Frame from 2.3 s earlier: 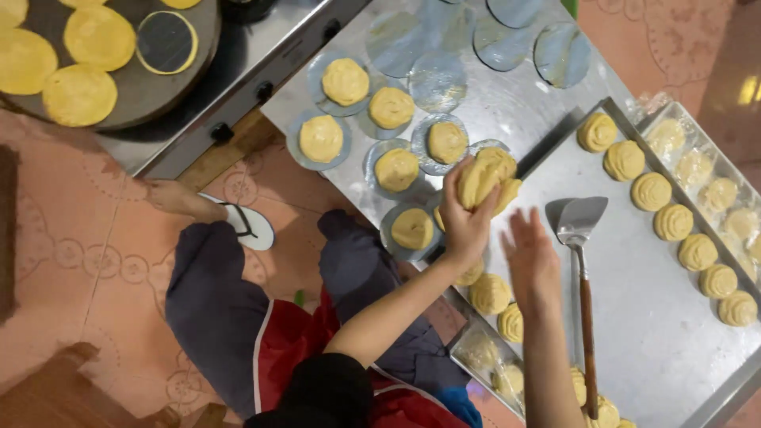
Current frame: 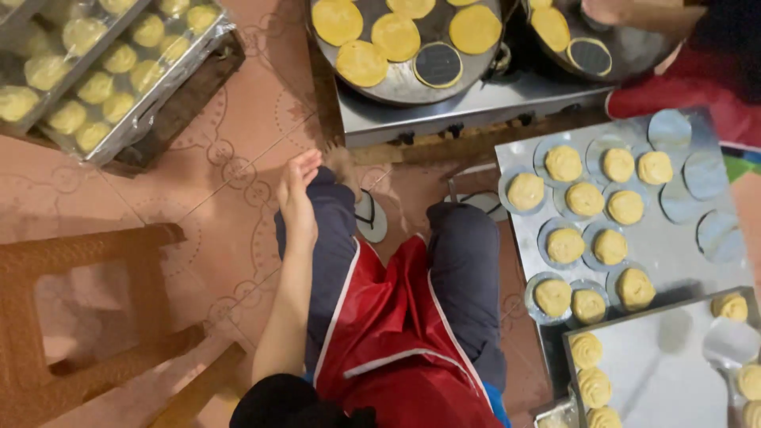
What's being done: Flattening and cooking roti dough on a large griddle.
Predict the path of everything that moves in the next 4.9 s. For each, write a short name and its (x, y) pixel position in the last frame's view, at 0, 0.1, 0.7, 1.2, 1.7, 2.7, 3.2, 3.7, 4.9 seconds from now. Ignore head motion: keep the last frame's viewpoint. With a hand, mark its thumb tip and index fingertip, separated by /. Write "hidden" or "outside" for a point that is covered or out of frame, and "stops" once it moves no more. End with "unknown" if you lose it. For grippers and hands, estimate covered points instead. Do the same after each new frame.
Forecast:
metal spatula with wooden handle: hidden (707, 289) (426, 52) (435, 48) (452, 65) (427, 87) (414, 84) (417, 99) (430, 62)
flat yellow roti: (396, 37) (396, 37) (396, 37) (396, 37) (396, 37) (396, 37) (340, 59) (328, 72) hidden
flat yellow roti: (410, 5) (410, 5) (410, 5) (410, 5) (410, 5) (410, 5) (410, 5) (410, 5) (408, 25)
left hand: (293, 162)/(316, 151) (272, 146)/(292, 137) (320, 112)/(317, 106) (318, 51)/(314, 47) (338, 34)/(334, 29) (336, 39)/(333, 32) (326, 37)/(320, 31) (324, 38)/(319, 34) (302, 25)/(296, 20)

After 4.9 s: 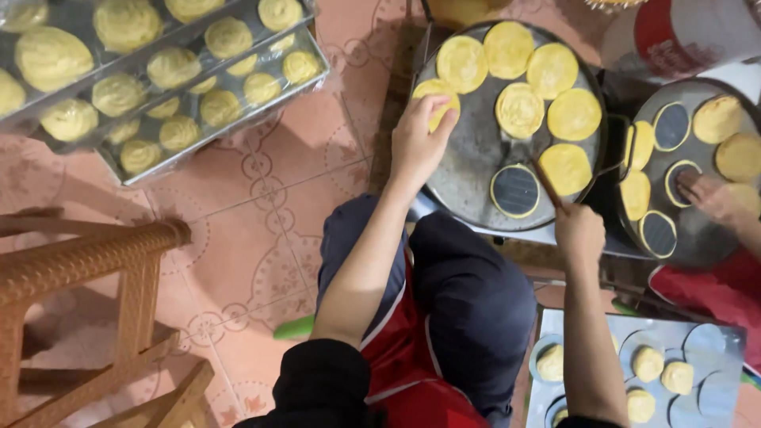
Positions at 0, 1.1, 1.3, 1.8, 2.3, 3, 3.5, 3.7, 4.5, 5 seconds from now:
metal spatula with wooden handle: (541, 176) (508, 161) (521, 168) (517, 125) (525, 101) (557, 121) (565, 115) (578, 122) (553, 111) (512, 118)
flat yellow roti: (435, 102) (468, 101) (466, 126) stops
flat yellow roti: (461, 64) (461, 64) (461, 64) (498, 49) (485, 70) (485, 70) (485, 70) (485, 70) (485, 70) (494, 67)
flat yellow roti: (508, 50) (508, 50) (508, 50) (508, 50) (537, 38) (544, 49) stops
flat yellow roti: (552, 70) (552, 70) (552, 70) (552, 70) (552, 70) (552, 70) (589, 54) (600, 58) (579, 71) (579, 71)
left hand: (452, 111)/(445, 100) (423, 119)/(417, 106) (421, 122)/(416, 109) (423, 127)/(417, 112) (426, 130)/(422, 115) (437, 134)/(433, 118) (443, 136)/(439, 120) (444, 138)/(440, 121) stops
right hand: (558, 210)/(563, 205) (521, 253)/(521, 228) (544, 239)/(552, 237) (519, 204)/(520, 182) (540, 147)/(540, 144) (569, 177)/(570, 169) (550, 176)/(557, 166) (553, 191)/(568, 178) (555, 180)/(560, 159) (529, 177)/(530, 160)

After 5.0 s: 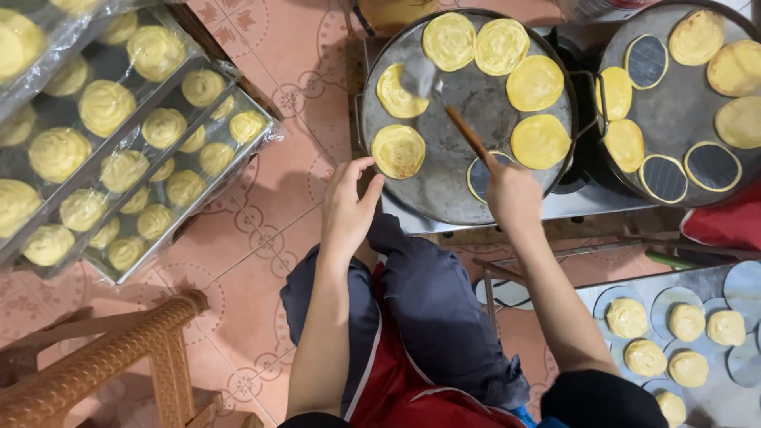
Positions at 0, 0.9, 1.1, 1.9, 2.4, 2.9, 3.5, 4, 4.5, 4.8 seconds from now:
metal spatula with wooden handle: (455, 119) (549, 144) (543, 166) (541, 155) (566, 154) (505, 148) (473, 149) hidden hidden hidden
flat yellow roti: (402, 90) (410, 72) stops
flat yellow roti: (535, 83) (559, 75) (491, 112) (491, 112) (491, 112) (488, 107) (496, 114) stops
flat yellow roti: (540, 141) (540, 141) (540, 141) (536, 94) (528, 105) (549, 109) stops
flat yellow roti: (483, 178) (483, 178) (483, 178) (483, 178) (483, 178) (483, 178) (483, 178) (483, 178) (483, 178) (491, 197)
round blue-grey liner disc: (483, 178) (483, 178) (483, 178) (483, 178) (483, 178) (483, 178) (483, 178) (483, 178) (483, 178) (491, 197)
left hand: (381, 175)/(370, 159) (388, 180)/(377, 162) (390, 181)/(379, 164) (388, 183)/(378, 164) (388, 185)/(377, 164) (387, 186)/(376, 167) (383, 181)/(370, 162) (420, 168)/(414, 155) (434, 162)/(427, 147) (462, 201)/(458, 181)
right hand: (492, 172)/(488, 154) (531, 220)/(538, 204) (546, 242)/(557, 222) (550, 223)/(555, 213) (573, 230)/(582, 209) (541, 234)/(540, 211) (525, 223)/(523, 199) outside outside (507, 233)/(501, 209)

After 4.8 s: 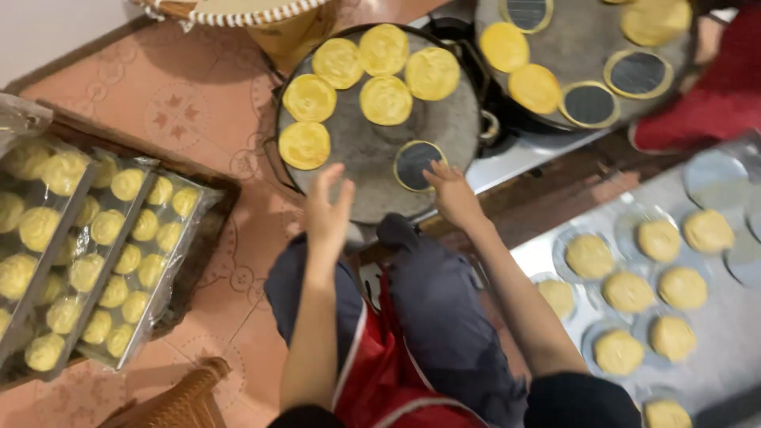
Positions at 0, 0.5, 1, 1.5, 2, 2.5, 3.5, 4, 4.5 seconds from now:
metal spatula with wooden handle: hidden hidden hidden outside (740, 378) (567, 249) (513, 161) (501, 160) (477, 162)
flat yellow roti: (420, 165) (444, 118) (442, 115) (442, 115) (442, 115) (442, 133) (432, 152) (430, 150) (421, 138)
round blue-grey liner disc: (420, 165) (444, 118) (442, 115) (442, 115) (442, 115) (442, 131) (426, 145) (426, 146) (413, 157)
left hand: (348, 181)/(339, 166) (340, 193)/(334, 169) (339, 197)/(333, 179) (350, 165)/(350, 158) (435, 136)/(434, 136) (448, 157)/(445, 150) (444, 145)/(443, 151) (436, 140)/(437, 143) (404, 142)/(404, 144)
right hand: (447, 192)/(432, 172) (449, 136)/(441, 120) (711, 360)/(722, 362) outside (673, 427)/(670, 427) (581, 333)/(596, 327) (539, 225)/(537, 204) (529, 213)/(523, 194) (507, 205)/(502, 185)

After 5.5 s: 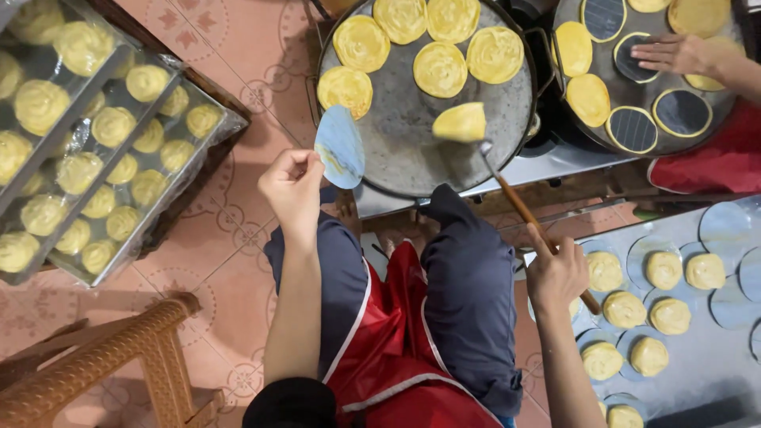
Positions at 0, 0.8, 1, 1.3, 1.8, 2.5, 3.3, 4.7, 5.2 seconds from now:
metal spatula with wooden handle: (505, 190) (538, 144) (551, 135) (523, 142) (605, 158) outside outside hidden hidden
flat yellow roti: (460, 122) (483, 117) (497, 110) (496, 94) stops
round blue-grey liner disc: (340, 146) (350, 144) (350, 145) (354, 145) (364, 159) (654, 382) (724, 376) (724, 376) hidden
dough ball on blue liner: (571, 308) (571, 308) (571, 308) (571, 308) (571, 308) (571, 308) (571, 308) (274, 163) (238, 179)
dough ball on blue liner: (602, 360) (602, 360) (602, 360) (602, 360) (602, 360) (602, 360) (602, 360) (496, 193) (400, 99)
left hand: (316, 155)/(317, 158) (324, 152)/(324, 153) (324, 152)/(326, 154) (328, 152)/(329, 153) (322, 154)/(324, 155) (691, 367)/(687, 352) (505, 293)/(498, 271) (257, 187)/(252, 173) (213, 194)/(210, 182)
right hand: (547, 243)/(535, 222) (559, 182)/(558, 166) (567, 179)/(567, 164) (548, 181)/(547, 169) (605, 229)/(609, 209) outside/(715, 416) (583, 355)/(639, 371) (529, 210)/(526, 199) (424, 109)/(418, 95)

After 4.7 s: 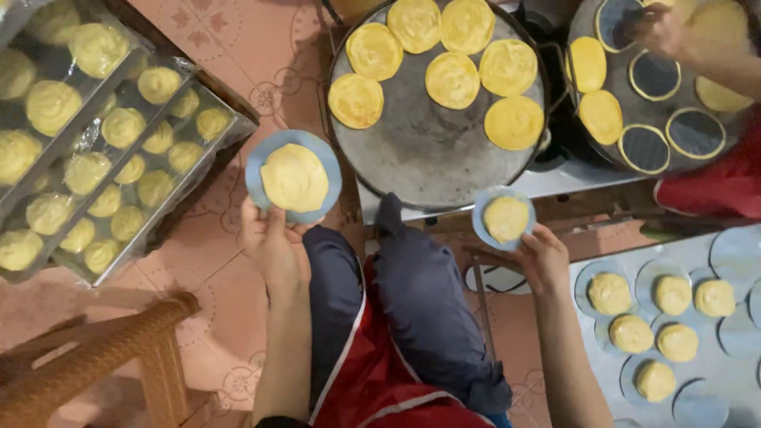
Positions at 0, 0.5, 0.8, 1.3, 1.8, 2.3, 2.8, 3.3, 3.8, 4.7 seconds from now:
dough ball on blue liner: (294, 177) (246, 180) (250, 182) (265, 182) (274, 180) (275, 181) (271, 185) (275, 184) (281, 181) (340, 162)
dough ball on blue liner: (505, 219) (419, 117) (415, 134) (417, 136) (421, 140) (418, 135) (425, 141) (424, 139) (461, 153) (459, 153)
left hand: (274, 201)/(269, 186) (224, 202)/(221, 189) (225, 202)/(223, 189) (242, 199)/(240, 187) (252, 197)/(251, 186) (251, 198)/(251, 187) (248, 203)/(247, 190) (251, 200)/(250, 188) (256, 198)/(256, 186) (308, 178)/(304, 156)
right hand: (533, 236)/(531, 224) (436, 125)/(431, 112) (405, 122)/(414, 91) (404, 127)/(411, 98) (402, 126)/(410, 98) (412, 128)/(419, 99) (422, 151)/(411, 132) (432, 154)/(416, 133) (449, 168)/(444, 149) (387, 128)/(338, 151)

